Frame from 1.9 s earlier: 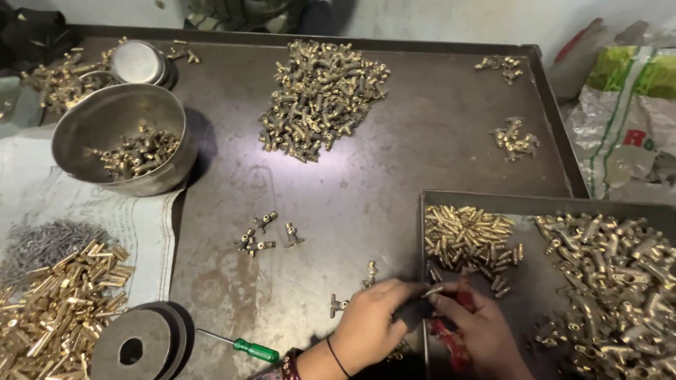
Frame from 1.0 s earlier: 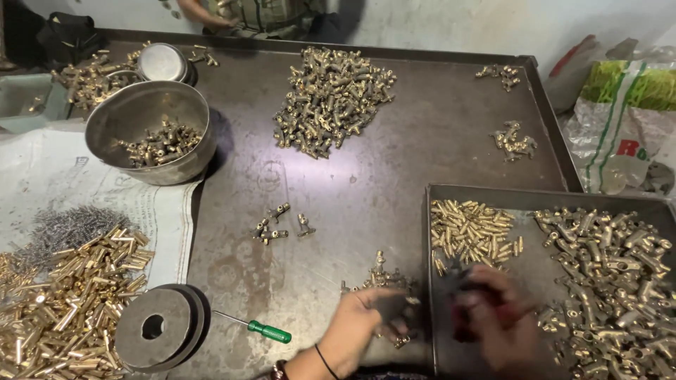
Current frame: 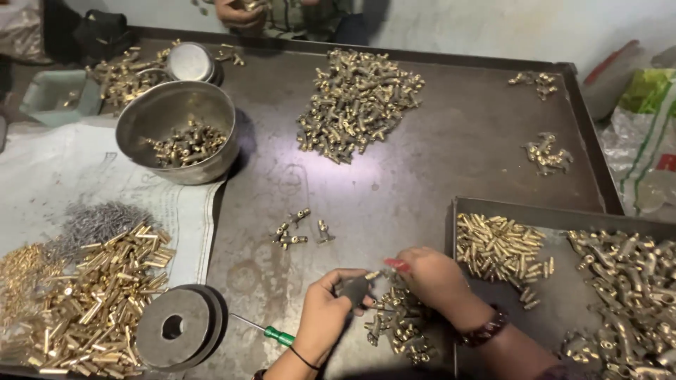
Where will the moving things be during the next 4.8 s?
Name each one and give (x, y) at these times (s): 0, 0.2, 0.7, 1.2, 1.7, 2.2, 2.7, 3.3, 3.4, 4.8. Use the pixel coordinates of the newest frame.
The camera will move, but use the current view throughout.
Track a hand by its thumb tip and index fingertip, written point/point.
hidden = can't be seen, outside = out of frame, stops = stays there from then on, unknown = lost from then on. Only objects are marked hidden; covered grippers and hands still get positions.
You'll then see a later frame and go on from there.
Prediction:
red-handled pliers: (399, 266) (419, 271) (437, 289) (502, 294) (497, 294) (460, 340) (497, 320) (490, 326) (490, 327) (490, 285)
brass valve body: (361, 280) (378, 279) (404, 284) (326, 218) stops
brass valve body: hidden hidden hidden hidden (415, 301) (426, 320) (394, 286) (354, 295) (356, 296) (319, 255)
small brass nozzle: (372, 275) (391, 277) (415, 287) hidden hidden hidden hidden hidden hidden hidden
left hand: (358, 292)/(367, 274) (371, 294)/(381, 278) (399, 296)/(397, 280) (295, 236)/(298, 218) (408, 306)/(424, 284) (425, 328)/(432, 330) (390, 297)/(397, 289) (351, 297)/(355, 294) (350, 299)/(356, 292) (387, 290)/(394, 275)
right hand: (399, 268)/(400, 267) (405, 284)/(406, 270) (419, 298)/(424, 285) (490, 291)/(494, 279) (476, 293)/(478, 287) (446, 334)/(453, 315) (491, 302)/(480, 310) (477, 325)/(486, 314) (476, 325)/(485, 314) (471, 290)/(479, 280)

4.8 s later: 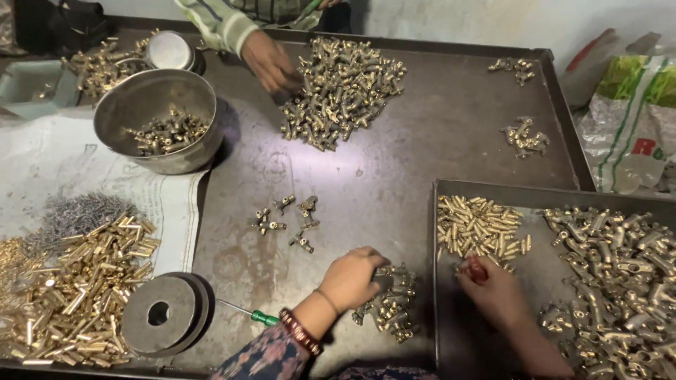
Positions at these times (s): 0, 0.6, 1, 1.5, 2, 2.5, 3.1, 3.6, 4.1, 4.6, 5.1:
red-handled pliers: (476, 271) (590, 315) (571, 316) (519, 318) (497, 326) (505, 345) (497, 341) (487, 341) (483, 348) (597, 310) (545, 308)
brass valve body: hidden (372, 265) (403, 271) (472, 297) (452, 301) (377, 261) (161, 322) (367, 222) (510, 162) stops
brass valve body: hidden hidden hidden hidden hidden hidden hidden hidden hidden (319, 265) (389, 289)
small brass nozzle: hidden hidden hidden (485, 286) (467, 307) hidden hidden hidden hidden hidden hidden
left hand: (376, 279)/(383, 264) (363, 279)/(368, 260) (376, 286)/(391, 269) (445, 321)/(462, 295) (446, 316)/(458, 293) (374, 275)/(380, 258) (151, 322)/(164, 310) (359, 225)/(369, 216) (426, 184)/(427, 170) (314, 267)/(328, 256) (385, 284)/(398, 282)
right hand: (458, 277)/(466, 268) (567, 310)/(569, 301) (557, 315)/(568, 304) (508, 301)/(509, 290) (477, 322)/(475, 301) (489, 343)/(489, 325) (480, 337)/(484, 324) (468, 338)/(473, 324) (460, 343)/(464, 330) (580, 306)/(586, 292) (539, 313)/(550, 309)

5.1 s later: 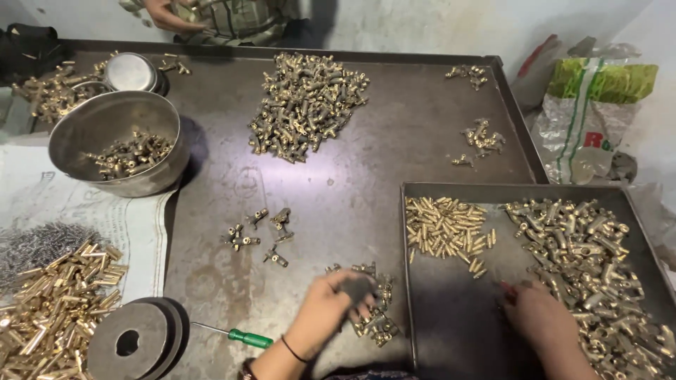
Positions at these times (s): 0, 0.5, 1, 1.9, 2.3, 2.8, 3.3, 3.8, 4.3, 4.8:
red-handled pliers: (509, 294) (484, 279) (434, 315) (435, 334) (478, 326) (453, 325) (496, 289) (459, 280) (424, 316) (432, 325)
brass valve body: (359, 289) (371, 286) (404, 295) (395, 315) (355, 245) (341, 255) (289, 259) (271, 250) stops
brass valve body: hidden hidden hidden hidden hidden hidden hidden (372, 282) (394, 302) (396, 308)
left hand: (356, 285)/(368, 282) (374, 292)/(382, 292) (398, 311)/(408, 301) (398, 315)/(405, 319) (352, 254)/(360, 247) (331, 260)/(333, 259) (277, 275)/(276, 257) (366, 292)/(375, 274) (395, 308)/(406, 304) (396, 311)/(399, 318)
right hand: (505, 300)/(514, 295) (478, 282)/(494, 279) (426, 312)/(419, 277) (419, 331)/(418, 317) (467, 300)/(466, 299) (443, 314)/(440, 306) (485, 287)/(489, 277) (442, 283)/(448, 274) (413, 319)/(418, 295) (426, 313)/(422, 306)

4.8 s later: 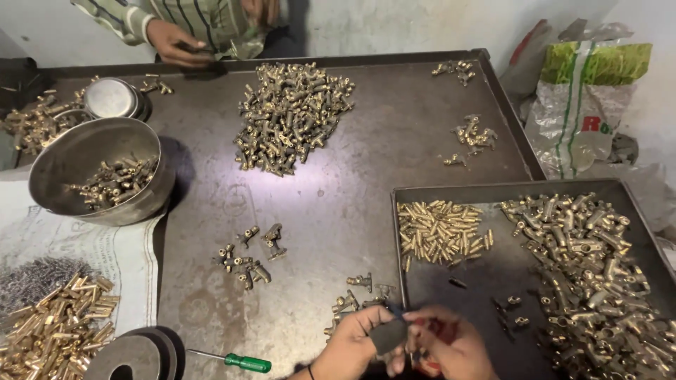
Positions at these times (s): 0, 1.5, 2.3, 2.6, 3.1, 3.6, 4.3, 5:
red-handled pliers: (433, 334) (451, 347) (453, 354) (453, 354) (461, 342) (465, 275) (435, 355) (429, 294)
brass valve body: (391, 324) (298, 274) (373, 259) (355, 260) (297, 277) (273, 272) stops
brass valve body: hidden hidden hidden hidden hidden (373, 287) (398, 333) (338, 273)
left hand: (393, 324)/(396, 331) (296, 288)/(304, 267) (374, 266)/(371, 262) (356, 276)/(350, 269) (294, 290)/(295, 267) (370, 294)/(376, 274) (398, 337)/(399, 342) (329, 278)/(340, 260)
right hand: (426, 321)/(422, 314) (438, 351)/(439, 333) (432, 350)/(441, 337) (433, 352)/(443, 341) (445, 339)/(451, 330) (460, 287)/(467, 277) (417, 349)/(423, 330) (410, 300)/(410, 289)

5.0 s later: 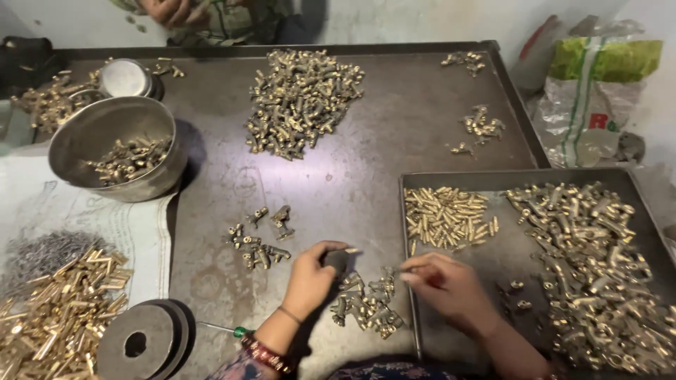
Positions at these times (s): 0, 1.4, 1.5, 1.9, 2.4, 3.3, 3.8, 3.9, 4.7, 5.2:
red-handled pliers: (429, 277) (450, 315) (456, 309) (425, 250) (433, 272) (424, 319) (436, 317) (434, 313) (440, 308) (482, 300)
brass valve body: (340, 254) (325, 247) (325, 254) (284, 251) (272, 255) stops
brass valve body: hidden hidden hidden hidden (344, 265) (382, 302) (386, 298) (388, 313) (383, 290) (376, 278)
left hand: (331, 261)/(341, 243) (327, 252)/(329, 249) (332, 261)/(329, 259) (289, 267)/(286, 250) (345, 275)/(345, 253) (386, 303)/(388, 307) (391, 297)/(402, 274) (383, 299)/(397, 274) (362, 299)/(378, 277) (374, 290)/(380, 270)
right hand: (410, 283)/(410, 272) (434, 313)/(434, 307) (439, 303)/(441, 298) (421, 253)/(425, 245) (416, 276)/(423, 262) (406, 313)/(410, 304) (414, 311)/(402, 288) (416, 307)/(409, 300) (421, 297)/(417, 283) (475, 273)/(469, 265)

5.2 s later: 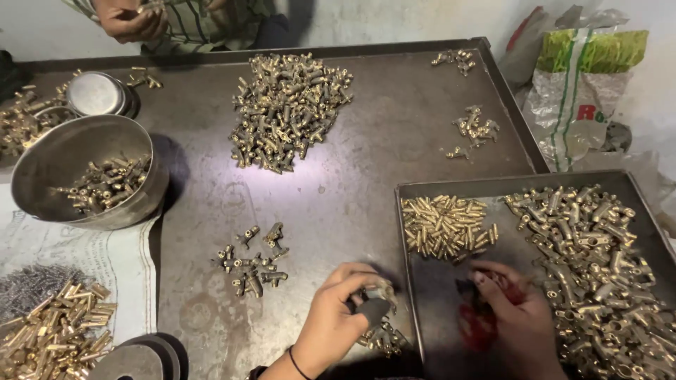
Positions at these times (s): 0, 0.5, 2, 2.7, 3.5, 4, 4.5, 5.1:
red-handled pliers: (486, 308) (541, 286) (509, 305) (523, 284) (462, 263) (468, 294) (468, 295) (438, 310)
brass valve body: hidden hidden (350, 292) (317, 325) (354, 295) (400, 273) (394, 273) (393, 291)
small brass nozzle: hidden hidden hidden hidden (449, 264) (423, 275) (420, 272) (378, 254)
left hand: (377, 305)/(382, 284) (273, 257)/(260, 234) (350, 303)/(349, 281) (315, 330)/(307, 309) (353, 309)/(362, 290) (407, 285)/(416, 262) (403, 287)/(412, 259) (396, 296)/(400, 304)
right hand: (477, 281)/(471, 272) (519, 276)/(521, 268) (524, 311)/(522, 311) (511, 284)/(520, 278) (448, 267)/(455, 259) (435, 290)/(436, 275) (432, 287)/(434, 276) (420, 305)/(420, 288)

